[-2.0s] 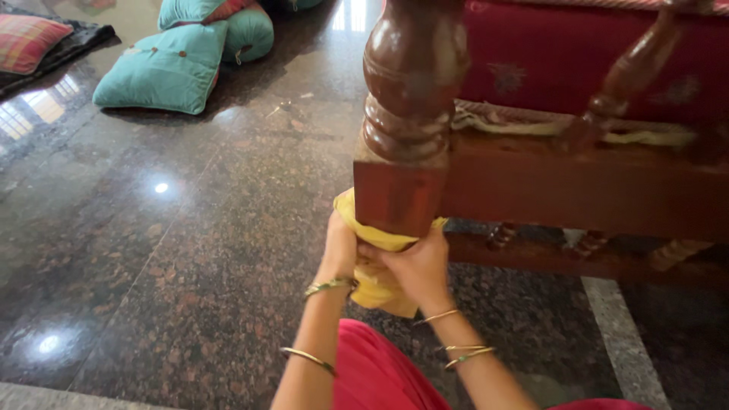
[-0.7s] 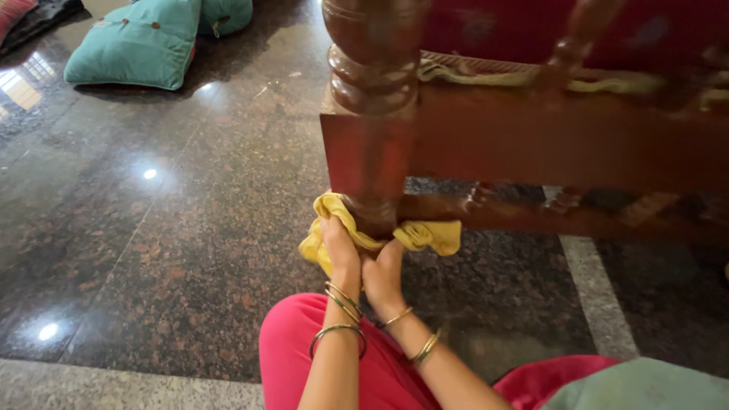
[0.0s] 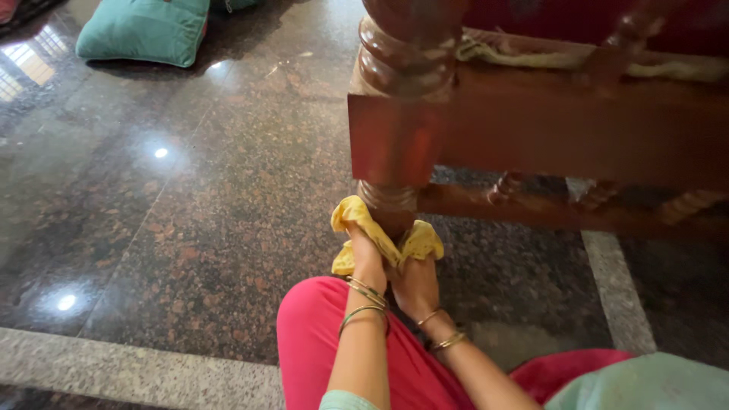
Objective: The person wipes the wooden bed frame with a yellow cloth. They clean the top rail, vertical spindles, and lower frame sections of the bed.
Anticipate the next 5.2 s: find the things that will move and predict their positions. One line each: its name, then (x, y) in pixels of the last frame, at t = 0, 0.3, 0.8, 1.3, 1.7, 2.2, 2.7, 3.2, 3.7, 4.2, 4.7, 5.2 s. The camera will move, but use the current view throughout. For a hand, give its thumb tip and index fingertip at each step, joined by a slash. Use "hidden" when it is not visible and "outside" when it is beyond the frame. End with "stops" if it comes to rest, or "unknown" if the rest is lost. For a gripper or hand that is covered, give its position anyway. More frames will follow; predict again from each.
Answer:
yellow cloth: (383, 241) (394, 246) (385, 264) (492, 237) (436, 223) (471, 222) (546, 317) (554, 299) (455, 237) (471, 245) (488, 197) (526, 231)
left hand: (343, 216)/(364, 210) (321, 235)/(343, 217) (346, 208)/(363, 202) (427, 246)/(434, 245) (430, 206)/(438, 191) (444, 223)/(454, 195) (527, 276)/(508, 270) (442, 200)/(458, 186) (435, 203)/(452, 185) (429, 208)/(451, 174) (421, 221)/(443, 178) (431, 218)/(448, 179)
right hand: (383, 258)/(389, 250) (413, 257)/(429, 242) (388, 239)/(392, 216) (464, 248)/(487, 229) (415, 208)/(420, 180) (494, 258)/(491, 234) (556, 288)/(560, 242) (571, 232)/(585, 227) (476, 242)/(472, 222) (447, 234)/(453, 198) (456, 216)/(435, 197) (555, 221)/(550, 188)

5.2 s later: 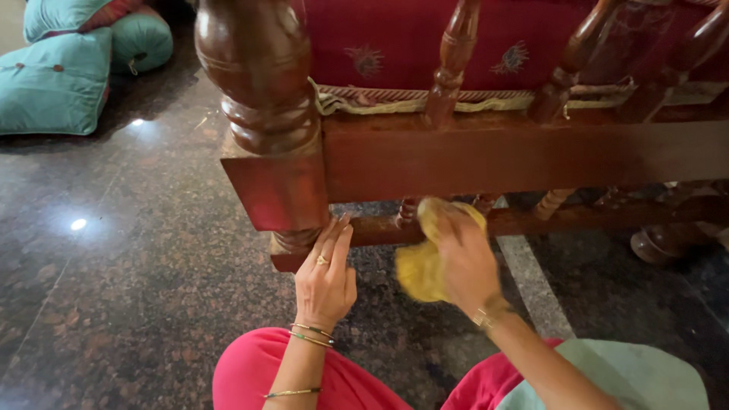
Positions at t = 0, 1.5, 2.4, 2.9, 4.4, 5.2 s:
yellow cloth: (431, 256) (380, 230) (420, 244) (457, 239) (416, 247) (428, 281)
left hand: (341, 262)/(347, 224) (330, 265)/(327, 241) (375, 278)/(381, 256) (384, 289)/(390, 267) (357, 260)/(362, 246) (411, 280)/(402, 263)
right hand: (453, 243)/(442, 215) (340, 245)/(344, 203) (432, 240)/(427, 199) (470, 264)/(457, 239) (380, 213)/(381, 204) (449, 255)/(435, 244)

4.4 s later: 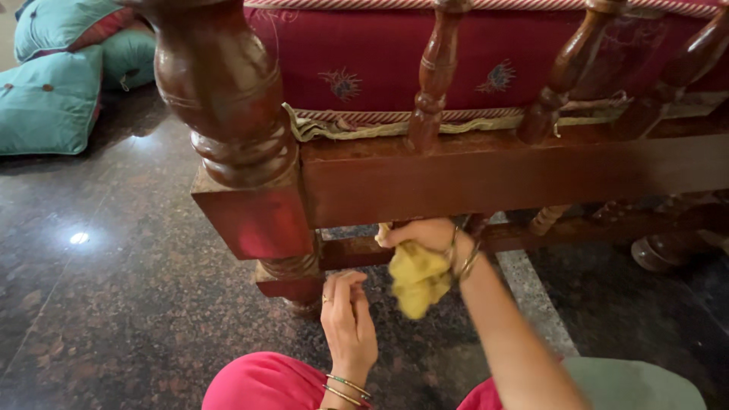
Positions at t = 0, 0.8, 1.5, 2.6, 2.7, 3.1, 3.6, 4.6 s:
yellow cloth: (418, 273) (432, 309) (467, 240) (487, 277) (492, 270) (503, 278) (575, 213) (549, 246)
left hand: (355, 291)/(361, 275) (414, 309)/(404, 290) (444, 220)/(432, 224) (480, 219)/(475, 210) (478, 218)/(471, 214) (484, 296)/(480, 266) (553, 215)/(526, 188) (560, 223)/(526, 198)
right hand: (378, 238)/(379, 228) (453, 281)/(438, 268) (457, 241)/(485, 212) (463, 222)/(464, 202) (464, 217)/(464, 203) (511, 299)/(523, 260) (560, 214)/(567, 194) (540, 219)/(530, 203)

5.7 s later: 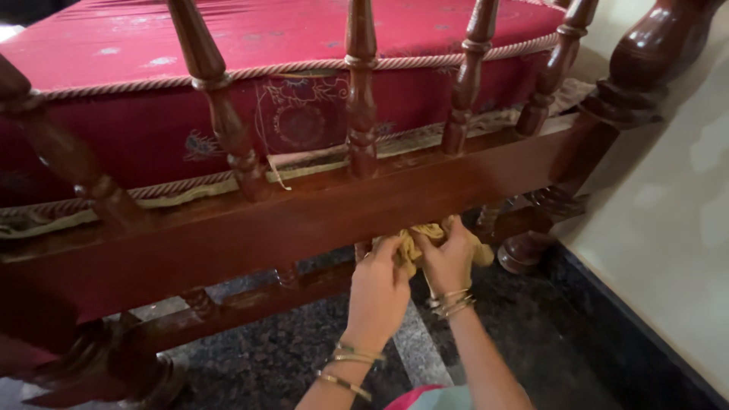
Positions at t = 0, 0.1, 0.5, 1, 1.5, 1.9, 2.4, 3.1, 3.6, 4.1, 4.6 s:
yellow cloth: (424, 243) (418, 249) (439, 262) (434, 264) (436, 244) (472, 278) (506, 286) (487, 242) (475, 243) (514, 261) (483, 247)
left hand: (399, 264)/(401, 240) (387, 268)/(388, 249) (390, 274)/(357, 241) (409, 287)/(364, 238) (406, 285)/(358, 235) (403, 284)/(364, 238) (405, 285)/(362, 238) (404, 286)/(366, 248) (406, 287)/(368, 250) (402, 286)/(362, 241) (405, 285)/(364, 245)
right hand: (416, 232)/(436, 209) (417, 231)/(430, 215) (415, 225)/(426, 207) (418, 232)/(428, 218) (420, 243)/(446, 226) (505, 279)/(518, 248) (520, 294)/(533, 270) (492, 207)/(499, 199) (488, 216)/(507, 209) (516, 236)/(532, 223) (485, 197)/(494, 189)

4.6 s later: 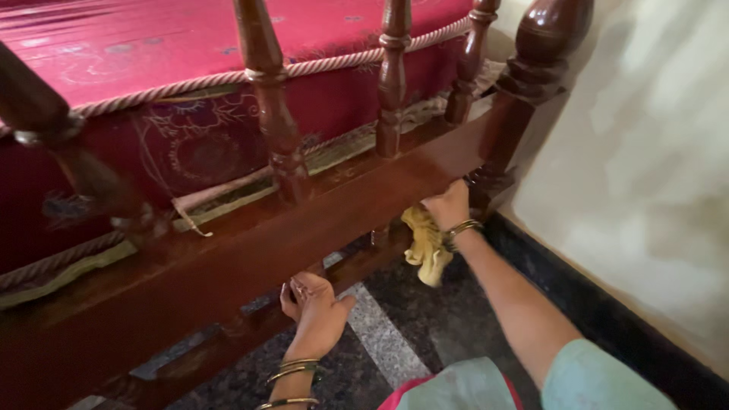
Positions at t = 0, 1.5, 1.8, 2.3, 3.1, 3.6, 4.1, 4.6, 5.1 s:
yellow cloth: (426, 241) (457, 275) (452, 243) (454, 251) (429, 259) (358, 305) (305, 325) outside outside
left hand: (356, 297)/(306, 265) (356, 301)/(303, 262) (352, 300)/(313, 276) (351, 302)/(307, 272) (349, 298)/(301, 261) (341, 301)/(309, 264) outside outside outside
right hand: (419, 192)/(426, 183) (465, 253)/(464, 206) (468, 216)/(448, 192) (465, 250)/(471, 233) (459, 238)/(456, 220) (373, 296)/(371, 283) (324, 305)/(330, 299) outside outside

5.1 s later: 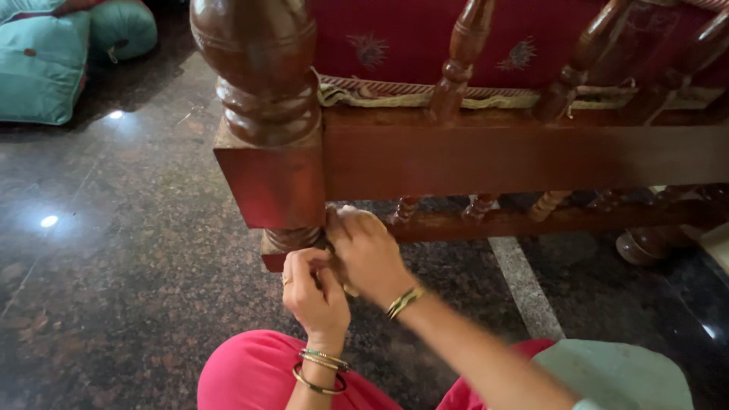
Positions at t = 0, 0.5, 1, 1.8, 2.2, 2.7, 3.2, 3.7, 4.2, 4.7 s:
yellow cloth: (337, 260) (358, 249) (450, 270) (430, 227) (467, 262) (468, 238) (474, 228) (478, 237) (592, 252) (539, 251)
left hand: (320, 268)/(323, 258) (327, 271)/(331, 265) (375, 274)/(368, 222) (369, 274)/(368, 223) (365, 274)/(367, 221) (406, 272)/(419, 224) (459, 231)/(451, 204) (457, 243)/(450, 212) (453, 238)/(444, 205) (536, 252)/(529, 225)
right hand: (326, 245)/(324, 206) (361, 246)/(365, 217) (467, 239)/(480, 233) (410, 245)/(418, 209) (483, 267)/(489, 240) (490, 240)/(488, 228) (480, 243)/(491, 210) (485, 275)/(484, 244) (550, 243)/(566, 223) (529, 220)/(532, 208)

